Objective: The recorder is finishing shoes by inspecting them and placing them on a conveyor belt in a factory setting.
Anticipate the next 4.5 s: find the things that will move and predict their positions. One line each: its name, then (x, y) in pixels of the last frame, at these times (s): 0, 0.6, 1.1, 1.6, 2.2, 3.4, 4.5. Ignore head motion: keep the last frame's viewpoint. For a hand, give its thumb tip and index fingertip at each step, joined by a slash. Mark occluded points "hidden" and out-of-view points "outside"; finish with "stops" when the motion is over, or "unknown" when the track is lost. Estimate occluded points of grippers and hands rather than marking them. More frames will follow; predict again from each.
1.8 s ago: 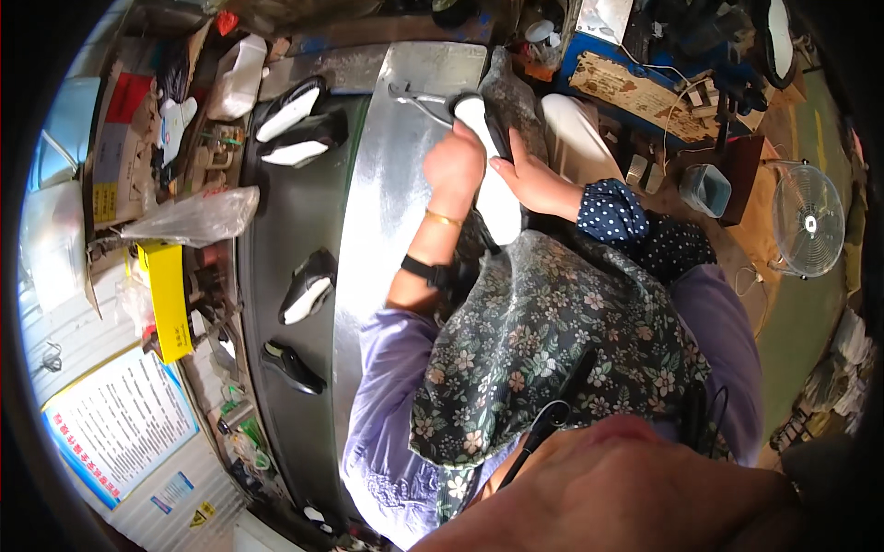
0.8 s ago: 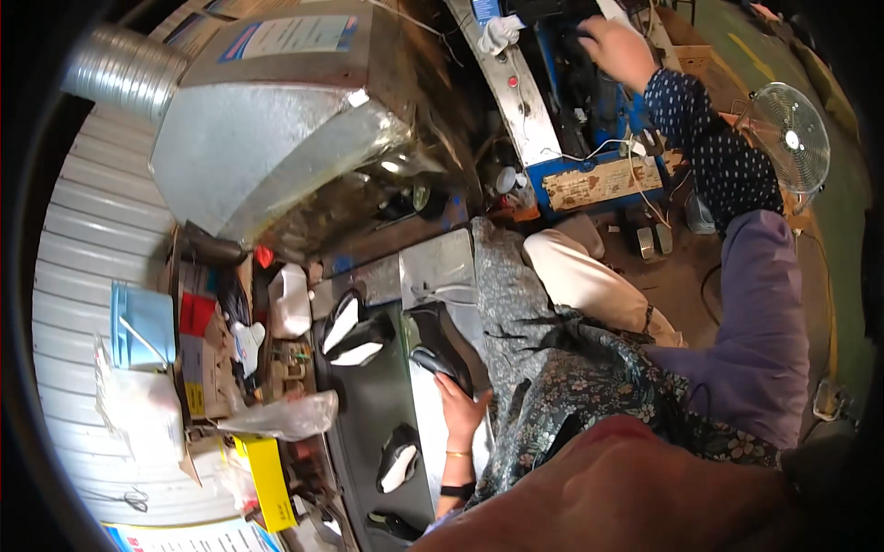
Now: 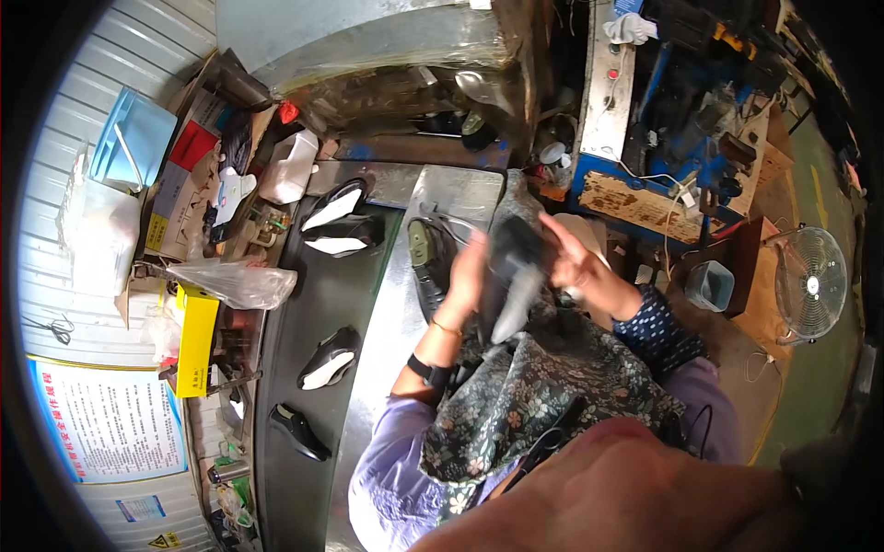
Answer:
black leather shoe with white bottom: (431, 268) (409, 251) (416, 237) (726, 68) (744, 77) hidden (740, 87)
black leather shoe with white bottom: (514, 276) (440, 180) (406, 132) stops
black leather shoe with white bottom: (344, 236) (344, 236) (344, 236) (344, 236) (344, 236) (320, 239) (517, 270)
left hand: (486, 243)/(507, 245) (439, 273)/(405, 262) (411, 247)/(414, 239) (462, 273)/(461, 261) (477, 273)/(478, 265) (347, 244)/(331, 214) (506, 234)/(494, 211)
right hand: (550, 292)/(538, 238) (456, 166)/(450, 152) (444, 259)/(442, 222) (718, 105)/(735, 70) (722, 109)/(737, 80) (598, 206)/(589, 194) (521, 231)/(524, 219)

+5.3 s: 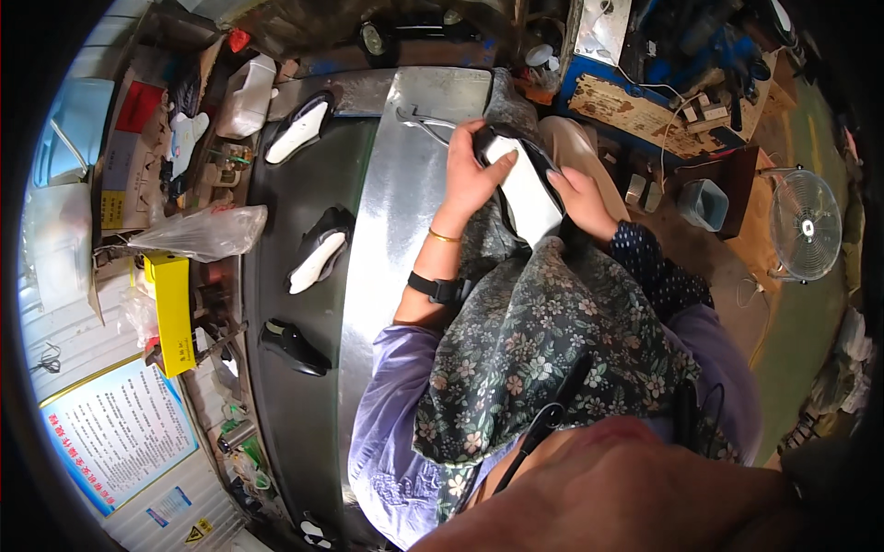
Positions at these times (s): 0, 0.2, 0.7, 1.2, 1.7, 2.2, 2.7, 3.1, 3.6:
black leather shoe with white bottom: (776, 19) (776, 19) (776, 19) (776, 19) (776, 19) (776, 19) (771, 18) (692, 17) (540, 239)
black leather shoe with white bottom: (521, 186) (509, 186) (516, 187) (514, 186) (479, 195) (488, 160) (410, 182) (408, 203) (408, 203)
left hand: (505, 152)/(480, 124) (490, 151)/(469, 135) (497, 150)/(477, 136) (484, 145)/(478, 129) (464, 167)/(443, 162) (485, 197)/(471, 177) (457, 223)/(424, 196) (533, 144)/(531, 122) (511, 218)/(492, 185)
right hand: (544, 173)/(542, 173) (550, 139)/(534, 159) (510, 158)/(525, 164) (529, 179)/(532, 166) (487, 181)/(506, 154) (502, 144)/(499, 126) (758, 32)/(781, 21) (670, 98)/(711, 47) (573, 227)/(545, 206)

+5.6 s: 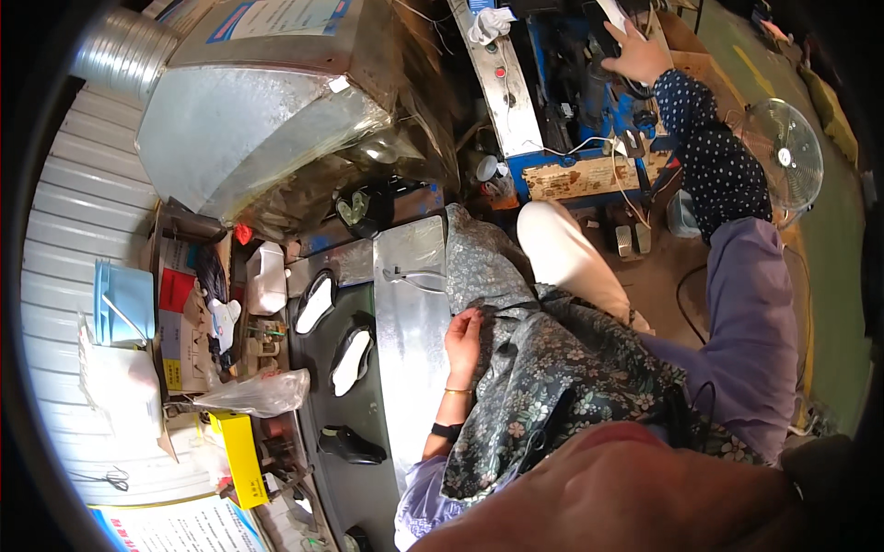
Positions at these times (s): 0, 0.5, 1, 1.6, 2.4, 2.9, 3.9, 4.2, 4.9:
black leather shoe with white bottom: (613, 19) (635, 42) hidden hidden (593, 92) stops
black leather shoe with white bottom: (352, 356) (352, 356) (358, 389) (361, 389) (458, 326) (445, 342) (463, 330) (469, 354) (453, 348)
left hand: (474, 320)/(475, 315) (409, 362)/(399, 351) (376, 382)/(362, 390) (379, 374)/(383, 380) (449, 298)/(431, 288) (434, 316)/(426, 310) (434, 290)/(442, 293) (430, 295)/(438, 303) (448, 313)/(432, 292)
right hand: (604, 65)/(596, 25) (633, 64)/(629, 32) (605, 105)/(592, 97) (547, 280)/(537, 274) (446, 279)/(451, 276) (443, 306)/(442, 294) (453, 283)/(460, 281) (461, 299)/(469, 296) (451, 301)/(446, 293)

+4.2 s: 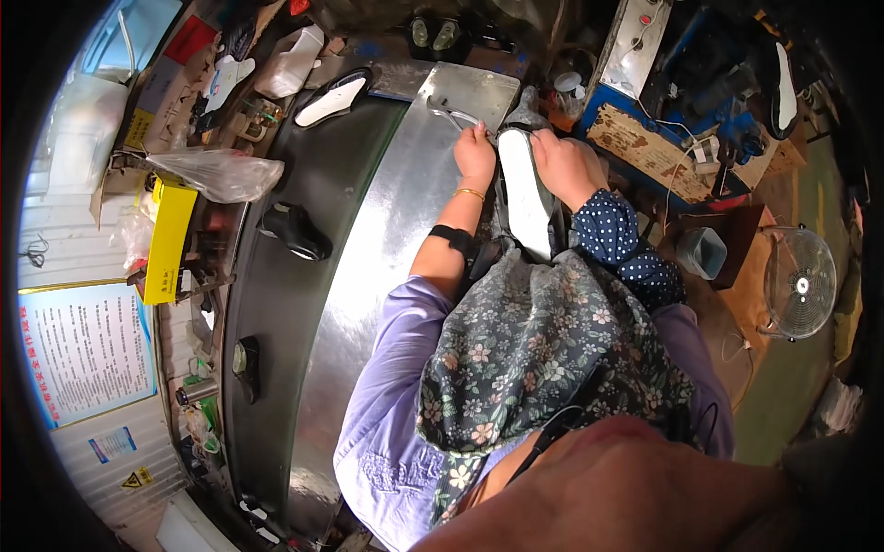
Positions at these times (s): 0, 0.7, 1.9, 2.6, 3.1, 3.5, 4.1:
black leather shoe with white bottom: (526, 192) (519, 180) (538, 182) (537, 171) (511, 166) (524, 165) (465, 124)
left hand: (485, 122)/(486, 136) (507, 144)/(495, 119) (520, 145)/(512, 122) (522, 126)/(520, 111) (496, 126)/(485, 142) (504, 168)/(487, 181) (466, 191)/(442, 160)
right hand: (533, 138)/(540, 142) (523, 132)/(519, 124) (556, 150)/(542, 169) (545, 171)/(549, 168) (521, 158)/(535, 160) (530, 164)/(545, 162) (702, 67)/(708, 51)

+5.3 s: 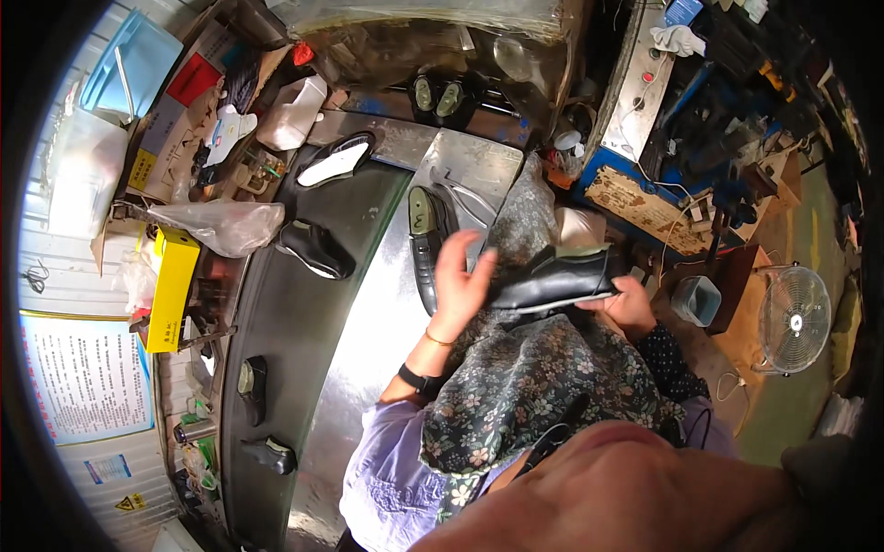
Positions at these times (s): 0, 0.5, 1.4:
black leather shoe with white bottom: (555, 280) (490, 108) (490, 108)
black leather shoe with white bottom: (431, 246) (429, 255) (789, 112)
left hand: (488, 254)/(478, 241) (425, 234)/(394, 222) (504, 258)/(501, 234)
right hand: (612, 281)/(587, 261) (466, 197)/(469, 167) (775, 131)/(782, 110)

